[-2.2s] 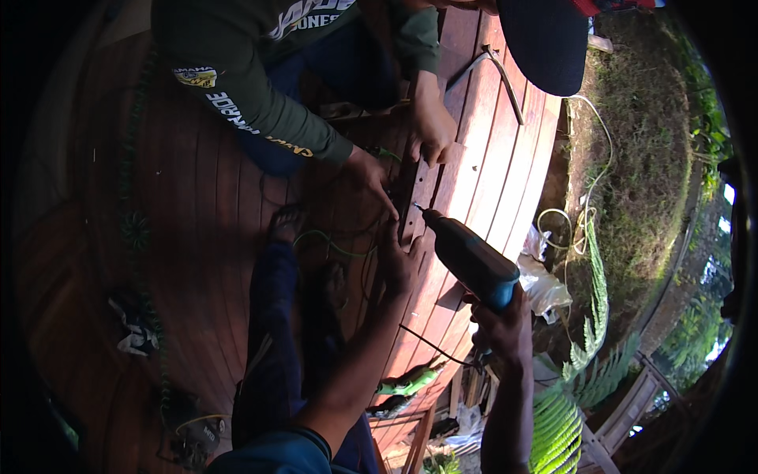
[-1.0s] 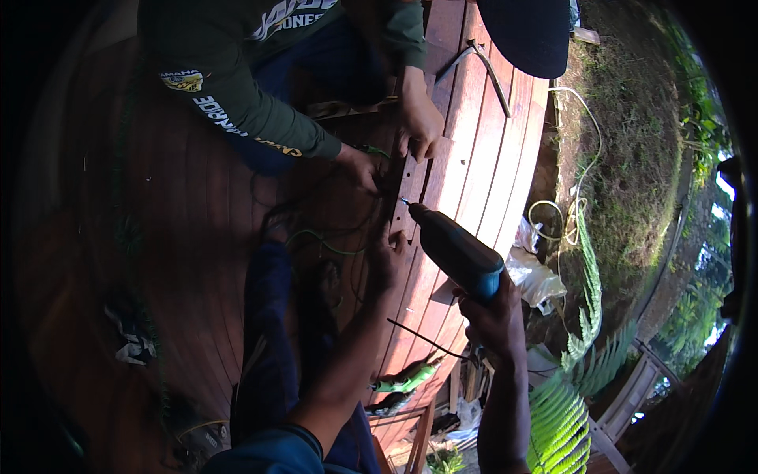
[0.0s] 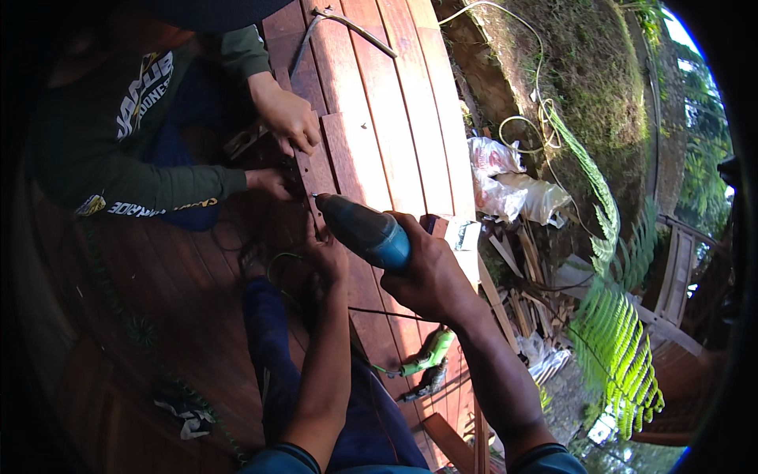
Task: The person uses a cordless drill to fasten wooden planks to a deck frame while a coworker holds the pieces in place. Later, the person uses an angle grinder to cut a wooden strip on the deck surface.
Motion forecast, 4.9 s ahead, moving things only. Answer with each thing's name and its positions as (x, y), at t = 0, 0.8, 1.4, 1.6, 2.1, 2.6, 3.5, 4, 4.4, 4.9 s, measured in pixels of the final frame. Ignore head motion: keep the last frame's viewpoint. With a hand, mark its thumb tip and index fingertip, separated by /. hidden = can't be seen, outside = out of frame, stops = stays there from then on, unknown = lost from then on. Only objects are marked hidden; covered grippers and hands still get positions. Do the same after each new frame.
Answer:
teal power drill: (368, 233) (371, 235) (370, 231) (371, 228) (365, 225) (368, 220) stops
small silver screw: (313, 196) (307, 199) (307, 197) (304, 197) (297, 198) stops
left hand: (329, 220)/(313, 208) (331, 225)/(313, 210) (337, 222)/(319, 209) (325, 212)/(318, 207) (327, 205)/(322, 198) (337, 204)/(332, 213) stops
right hand: (391, 275)/(387, 220) (398, 278)/(393, 221) (397, 272)/(390, 218) (401, 269)/(392, 214) (397, 262)/(382, 206) (406, 257)/(382, 201) (412, 249)/(383, 196) (406, 245)/(379, 194) (402, 243)/(378, 194) (400, 240)/(379, 191)

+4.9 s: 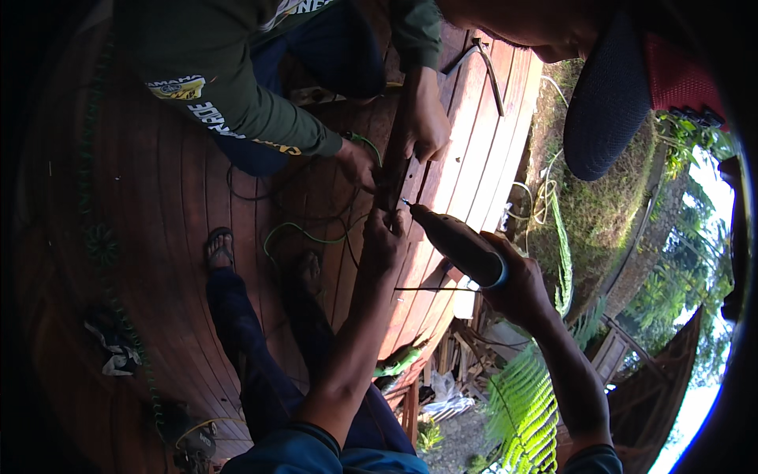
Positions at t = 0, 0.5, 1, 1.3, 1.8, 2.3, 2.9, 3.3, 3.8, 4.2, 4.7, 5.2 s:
teal power drill: (465, 250) (467, 251) (467, 251) (469, 250) (467, 247) (466, 248) (467, 245) (466, 241) (400, 390) (380, 401) (391, 401) (382, 406)
left hand: (403, 210)/(394, 219) (403, 209)/(394, 219) (403, 209)/(394, 220) (406, 208)/(396, 218) (399, 211)/(395, 206) (405, 209)/(395, 217) (404, 209)/(394, 218) (397, 203)/(386, 210) (374, 218)/(363, 212) (460, 259)/(459, 256) (471, 267)/(473, 263) (363, 279)/(355, 275)
right hand: (483, 276)/(484, 235) (481, 275)/(484, 236) (482, 277)/(485, 235) (483, 276)/(486, 232) (480, 274)/(483, 232) (478, 273)/(482, 232) (486, 272)/(484, 225) (484, 277)/(484, 234) (389, 426)/(392, 405) (374, 430)/(372, 416) (387, 431)/(383, 415) (371, 440)/(369, 423)

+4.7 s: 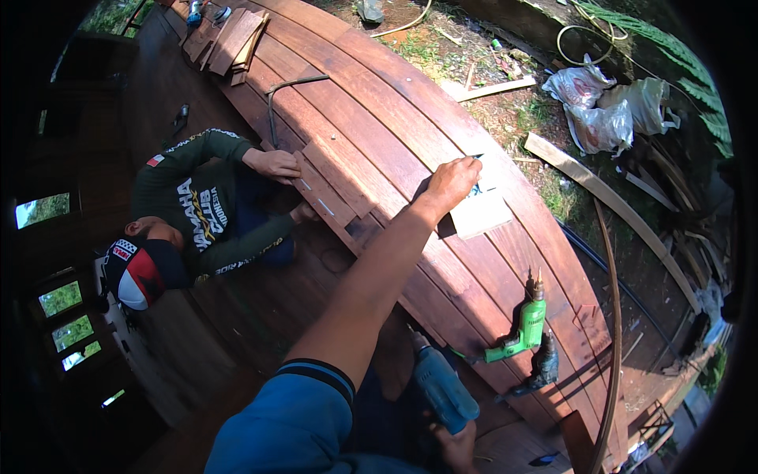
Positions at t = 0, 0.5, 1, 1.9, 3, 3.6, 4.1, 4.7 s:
teal power drill: (445, 387) (397, 389) (317, 392) (344, 371) (348, 309) (320, 193) (313, 170) (313, 175)
left hand: (480, 174)/(475, 169) (334, 277)/(336, 277) (311, 312)/(319, 309) (308, 307)/(314, 307) (293, 246)/(307, 242) (315, 183)/(325, 167) (317, 177)/(331, 158) (316, 183)/(333, 164)
right hand: (434, 427)/(436, 407) (384, 429)/(391, 411) (309, 432)/(317, 418) (339, 414)/(346, 395) (345, 368)/(359, 336) (332, 228)/(335, 206) (323, 196)/(326, 168) (320, 203)/(328, 177)

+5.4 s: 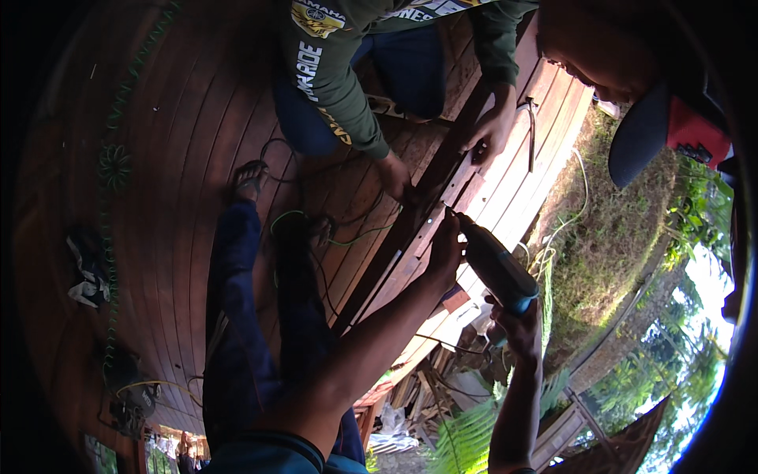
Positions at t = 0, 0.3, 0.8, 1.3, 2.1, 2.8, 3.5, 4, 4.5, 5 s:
teal power drill: (500, 269) (497, 262) (498, 254) (505, 248) (504, 250) (502, 250) stops
left hand: (450, 211)/(468, 221) (449, 208)/(466, 215) (437, 221)/(418, 202) (436, 222)/(409, 216) (437, 222)/(405, 212) (436, 221)/(408, 213) (437, 224)/(409, 215) (436, 222)/(409, 214) (438, 222)/(408, 211) (437, 221)/(404, 209)
right hand: (498, 314)/(503, 287) (500, 307)/(505, 280) (507, 295)/(514, 254) (516, 288)/(519, 245) (522, 287)/(522, 247) (519, 281)/(521, 246) (523, 280)/(525, 242) (519, 279)/(522, 248) (521, 277)/(522, 240) (521, 270)/(520, 230)

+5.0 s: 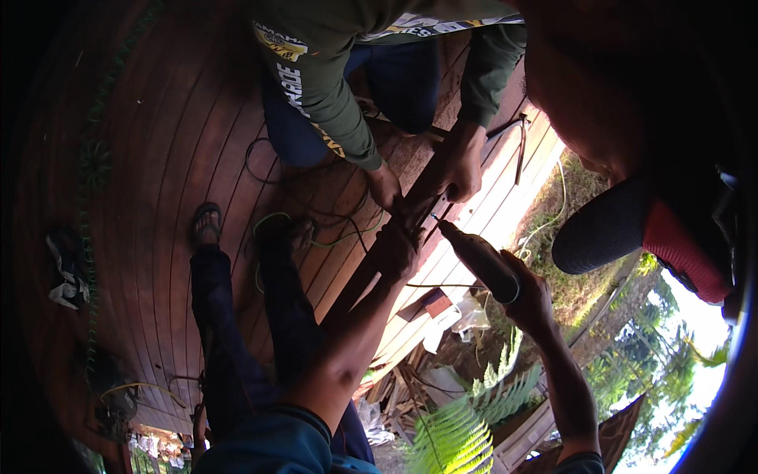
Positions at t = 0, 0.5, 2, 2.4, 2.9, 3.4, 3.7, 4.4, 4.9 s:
teal power drill: (483, 263) (487, 261) (497, 351) (372, 403) (352, 403) (377, 409) (406, 391) (397, 375) (429, 345)
left hand: (422, 231)/(391, 219) (422, 231)/(395, 223) (398, 235)/(377, 222) (427, 308)/(429, 305) (430, 305)/(429, 301) (435, 320)/(434, 318) (387, 297)/(385, 299) (390, 285)/(387, 287) (401, 258)/(402, 265)
right hand: (503, 285)/(505, 248) (500, 282)/(506, 254) (482, 381)/(490, 357) (362, 431)/(366, 414) (345, 434)/(351, 413) (369, 437)/(365, 426) (398, 421)/(393, 410) (393, 404)/(418, 378) (425, 375)/(449, 349)

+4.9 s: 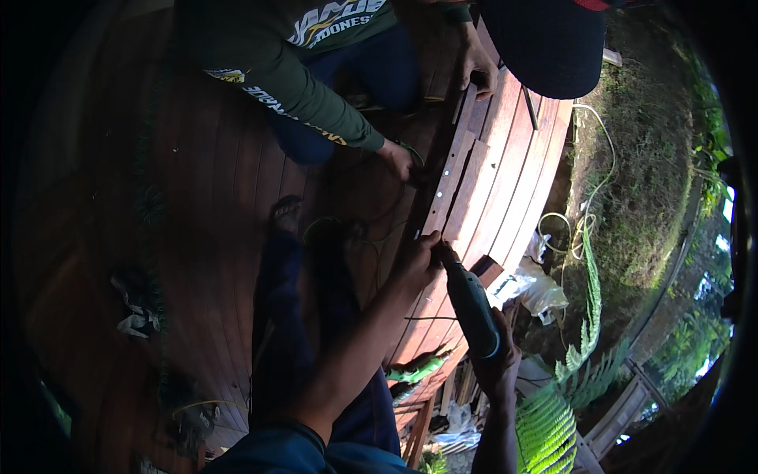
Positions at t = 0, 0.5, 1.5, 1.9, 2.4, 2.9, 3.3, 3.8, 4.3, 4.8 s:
teal power drill: (471, 309) (474, 316) (488, 271) (488, 262) (491, 252) stops
left hand: (435, 228)/(439, 235) (431, 231)/(434, 236) (433, 211)/(442, 211) (437, 210)/(442, 207) (436, 250)/(406, 226) (435, 244)/(423, 224) (430, 240)/(421, 223) (429, 240)/(422, 224) (437, 242)/(422, 225) (446, 242)/(424, 227)
right hand: (472, 344)/(493, 311) (473, 348)/(492, 314) (493, 310)/(505, 271) (500, 304)/(507, 261) (513, 285)/(509, 245) (511, 279)/(510, 245) (507, 277)/(509, 244) (509, 278)/(508, 242) stops

